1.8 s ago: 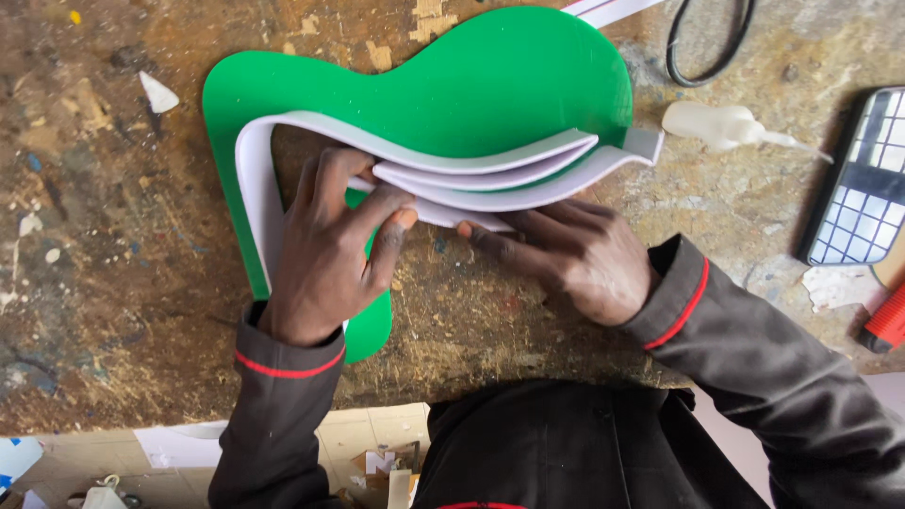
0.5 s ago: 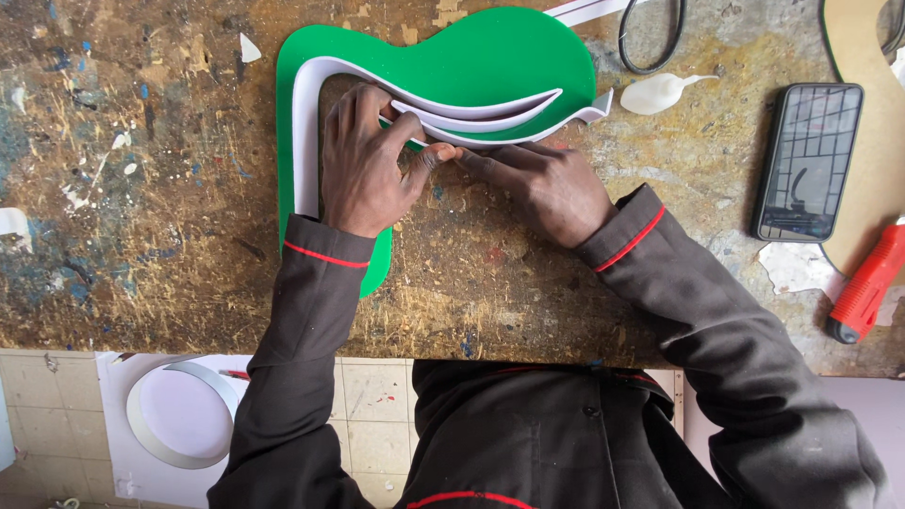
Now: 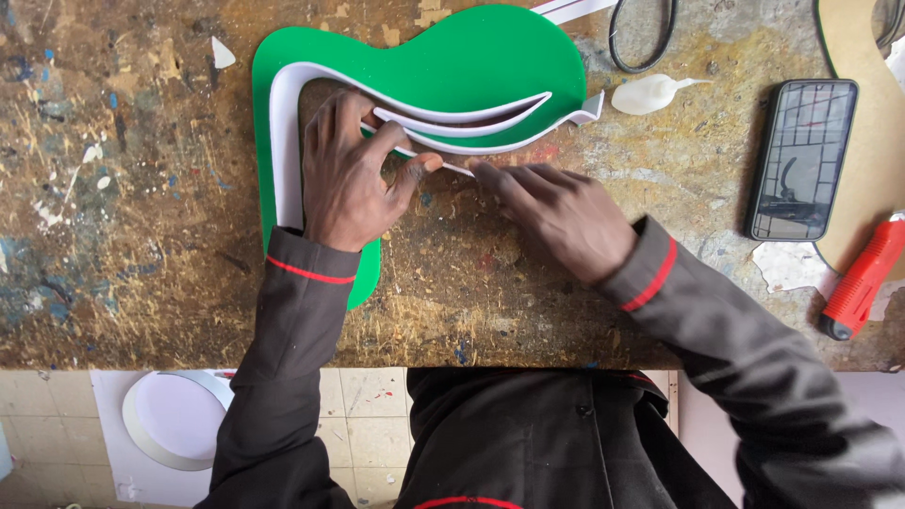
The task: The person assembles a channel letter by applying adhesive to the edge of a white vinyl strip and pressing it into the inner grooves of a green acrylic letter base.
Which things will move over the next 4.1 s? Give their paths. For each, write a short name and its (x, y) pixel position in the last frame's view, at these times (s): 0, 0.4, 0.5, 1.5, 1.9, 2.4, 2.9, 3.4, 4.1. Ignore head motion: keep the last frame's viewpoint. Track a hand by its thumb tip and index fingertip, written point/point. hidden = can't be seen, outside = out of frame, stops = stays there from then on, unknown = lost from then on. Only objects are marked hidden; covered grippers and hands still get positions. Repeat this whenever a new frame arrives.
long white vinyl strip: (455, 168) (484, 168) (485, 167) (487, 161) (490, 161) (495, 161) (483, 155) (480, 169) (476, 167)
small white glue bottle: (646, 95) (646, 95) (646, 95) (646, 95) (646, 95) (646, 95) (689, 128) (499, 267) (449, 229)
left hand: (439, 154)/(402, 153) (430, 152)/(416, 141) (433, 150)/(417, 140) (454, 157)/(415, 137) (452, 156)/(413, 138) (455, 156)/(416, 131) (452, 148)/(408, 134) (445, 155)/(400, 151) (445, 149)/(398, 151)
right hand: (511, 205)/(484, 164) (561, 209)/(524, 179) (560, 207)/(523, 179) (561, 197)/(522, 167) (564, 193)/(526, 167) (675, 149)/(732, 132) (720, 143)/(709, 125) (508, 305)/(510, 284) (457, 256)/(451, 246)

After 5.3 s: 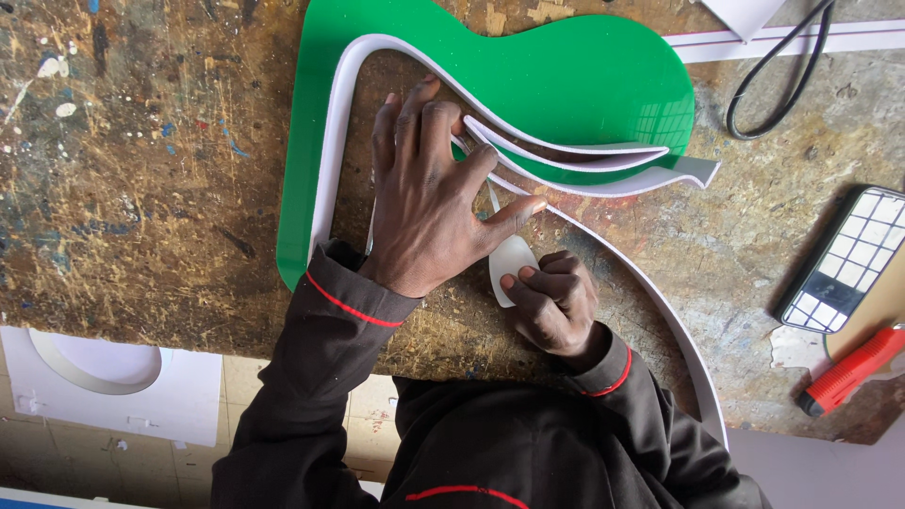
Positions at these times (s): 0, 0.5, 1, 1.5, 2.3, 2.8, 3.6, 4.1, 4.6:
long white vinyl strip: (574, 223) (573, 222) (579, 216) (584, 205) (559, 197) (555, 194) (548, 192) (541, 184) (533, 186)
small white glue bottle: (512, 266) (528, 272) (781, 302) (767, 176) stops
left hand: (544, 194)/(484, 172) (543, 190)/(485, 171) (549, 194)/(491, 164) (548, 192)/(502, 146) (548, 188)/(506, 145) (547, 188)/(507, 141) (544, 187)/(501, 147) (553, 185)/(504, 139) (550, 190)/(498, 144)
right hand: (508, 287)/(506, 282) (528, 299)/(526, 289) (741, 304)/(821, 283) (738, 200)/(797, 154) (607, 257)/(576, 214) (591, 253)/(567, 210) (586, 243)/(565, 197) (585, 240)/(557, 199) (576, 240)/(551, 204)

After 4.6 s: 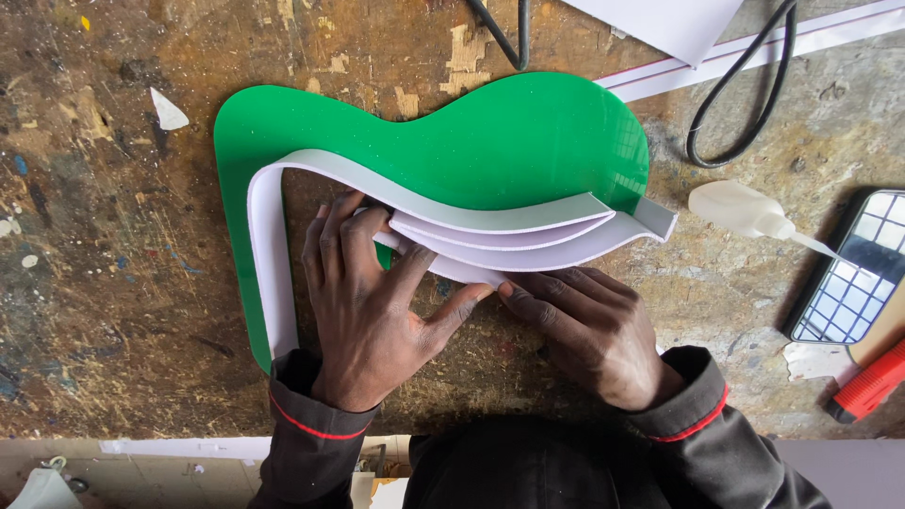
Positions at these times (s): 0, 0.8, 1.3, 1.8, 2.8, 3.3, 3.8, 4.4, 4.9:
long white vinyl strip: (481, 276) (484, 279) (481, 282) (478, 282) (473, 280) (473, 283) (476, 298) (474, 319) (477, 295)
left hand: (495, 284)/(432, 245) (483, 290)/(434, 248) (471, 288)/(430, 251) (434, 283)/(365, 249) (361, 250)/(389, 254) (358, 255)/(386, 264) (349, 266)/(383, 245) (397, 321)/(383, 307) (484, 324)/(488, 298)
right hand: (539, 319)/(505, 288) (538, 314)/(505, 287) (529, 321)/(497, 288) (532, 316)/(499, 289) (558, 319)/(501, 285) (540, 312)/(500, 286) (550, 307)/(498, 306) (542, 313)/(501, 316) (547, 321)/(494, 319)

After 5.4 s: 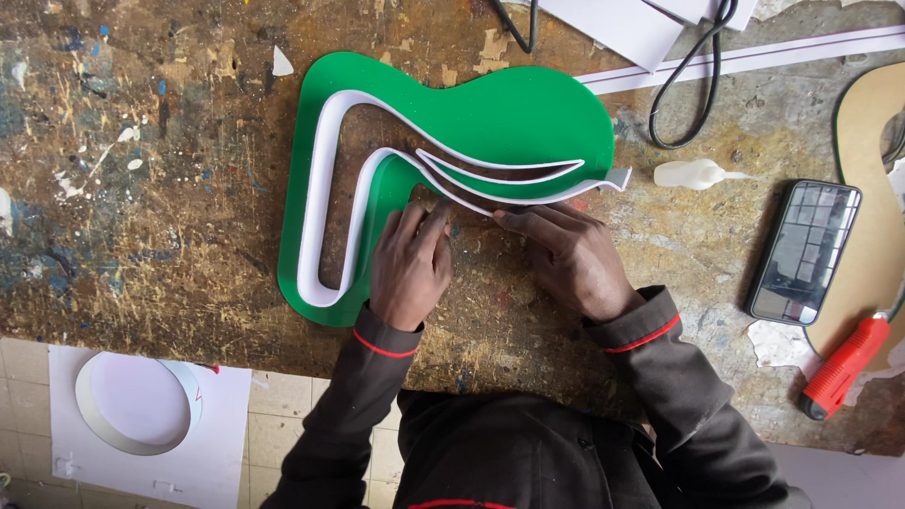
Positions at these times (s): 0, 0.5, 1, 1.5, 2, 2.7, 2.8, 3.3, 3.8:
green acrylic letter base: (428, 110) (428, 110) (428, 110) (424, 107) (428, 100) (445, 93) (445, 93) (445, 93) (455, 100)
long white vinyl strip: (481, 211) (480, 210) (480, 213) (474, 209) (489, 227) (493, 249) (495, 251) (497, 244) (499, 257)
left hand: (440, 230)/(450, 207) (485, 255)/(495, 252) (377, 243)/(404, 231) (373, 230)/(359, 208) (347, 215)/(356, 178) (405, 200)/(393, 173) (424, 214)/(410, 190) (458, 221)/(434, 199) (466, 225)/(428, 195)
right hand: (536, 232)/(495, 222) (534, 231)/(492, 220) (531, 232)/(491, 221) (525, 242)/(492, 222) (557, 307)/(541, 253) (565, 373)/(563, 316) (571, 385)/(567, 315) (579, 356)/(570, 296) (540, 237)/(538, 190)

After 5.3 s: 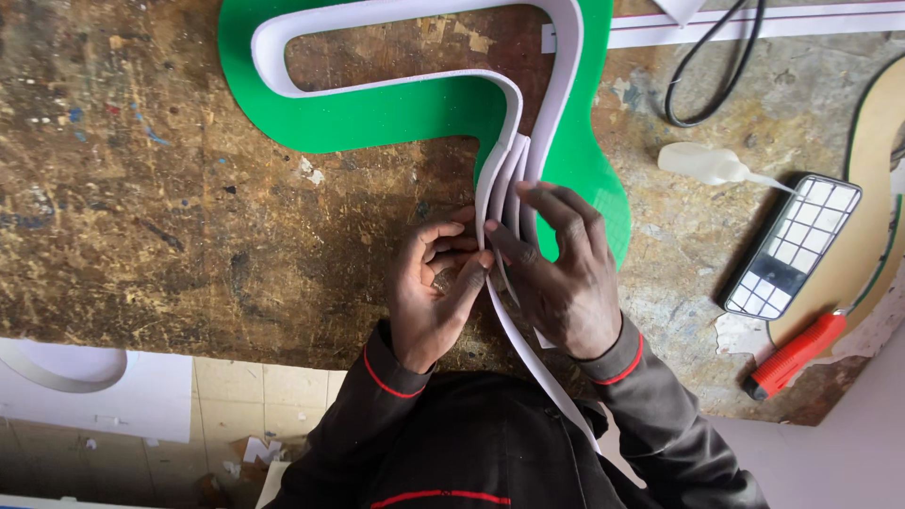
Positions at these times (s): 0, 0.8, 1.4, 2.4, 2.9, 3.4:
long white vinyl strip: (498, 304) (495, 291) (505, 291) stops
right hand: (507, 249)/(487, 229) (489, 257)/(481, 225) (498, 256)/(487, 223) (497, 259)/(484, 231) (538, 271)/(545, 227) (672, 165)/(755, 127)

